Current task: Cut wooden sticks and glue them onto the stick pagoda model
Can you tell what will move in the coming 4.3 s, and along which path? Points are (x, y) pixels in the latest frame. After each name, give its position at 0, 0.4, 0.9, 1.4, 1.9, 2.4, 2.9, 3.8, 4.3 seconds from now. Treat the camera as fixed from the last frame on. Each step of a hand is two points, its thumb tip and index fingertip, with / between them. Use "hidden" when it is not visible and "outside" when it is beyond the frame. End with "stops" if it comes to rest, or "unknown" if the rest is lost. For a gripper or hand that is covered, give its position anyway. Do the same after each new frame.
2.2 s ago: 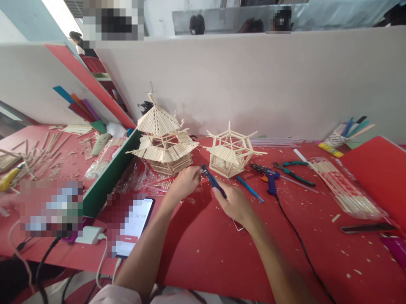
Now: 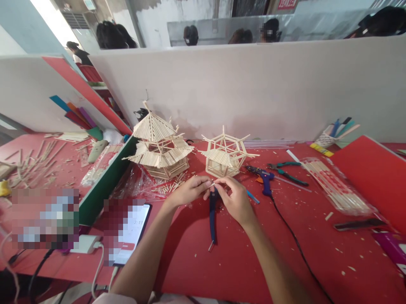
wooden stick: (212, 183) (215, 184) (215, 183) (215, 189) (213, 188) (214, 188) (202, 167) (211, 156) (211, 158)
left hand: (213, 182)/(207, 195) (218, 181)/(216, 191) (218, 181)/(213, 194) (216, 185)/(213, 197) (213, 188)/(213, 196) (216, 189)/(218, 195) (202, 168)/(205, 169) (210, 160)/(215, 161) (207, 160)/(215, 159)
right hand: (216, 184)/(213, 185) (219, 183)/(217, 184) (216, 182)/(216, 186) (216, 187)/(218, 192) (215, 183)/(214, 187) (218, 182)/(219, 188) (217, 189)/(217, 196) (221, 149)/(215, 150) (220, 150)/(217, 152)

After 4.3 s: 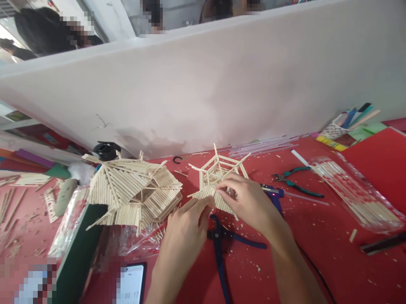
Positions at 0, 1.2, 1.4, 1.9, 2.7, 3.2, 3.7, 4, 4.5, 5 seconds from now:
light blue pen: (256, 219) (256, 219) (256, 219) (256, 219) (256, 219) (256, 219) (256, 219) (256, 219) (256, 219) (248, 213)
wooden stick: (210, 202) (210, 202) (210, 202) (210, 205) (209, 205) (208, 208) (202, 226) (202, 227) stops
right hand: (220, 189)/(215, 192) (222, 188)/(216, 190) (223, 188)/(216, 189) (222, 188)/(214, 191) (222, 189)/(214, 191) (223, 189)/(214, 191) (224, 188)/(216, 187) (225, 187)/(216, 186) (258, 204)/(256, 210) (246, 216)/(247, 212)

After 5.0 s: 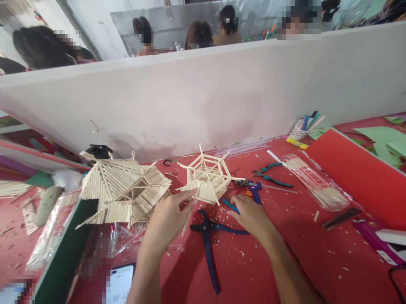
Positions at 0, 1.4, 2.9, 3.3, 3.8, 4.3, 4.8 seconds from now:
light blue pen: (233, 208) (240, 193) (233, 196) (218, 194) (216, 195) (216, 195) (227, 192)
right hand: (231, 209)/(232, 205) (239, 194)/(234, 197) (222, 200)/(219, 198) (210, 198)/(208, 198) (208, 199)/(205, 199) (208, 198)/(205, 198) (217, 197)/(215, 195)

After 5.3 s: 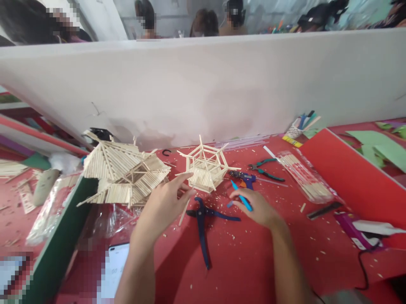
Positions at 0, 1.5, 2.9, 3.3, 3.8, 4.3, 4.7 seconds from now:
light blue pen: (242, 198) (221, 213) (218, 210) (216, 211) (215, 208) (234, 203) (239, 210)
wooden stick: (185, 209) (203, 229) (203, 227) (198, 225) (194, 221) (185, 224) (181, 225)
left hand: (191, 190)/(194, 176) (206, 223)/(202, 218) (206, 222)/(206, 220) (204, 220)/(203, 216) (199, 216)/(195, 214) (188, 213)/(187, 201) (185, 214)/(185, 202)
right hand: (235, 201)/(231, 199) (208, 220)/(213, 218) (215, 212)/(212, 211) (212, 213)/(209, 211) (215, 206)/(208, 200) (230, 204)/(227, 198) (201, 238)/(207, 208)

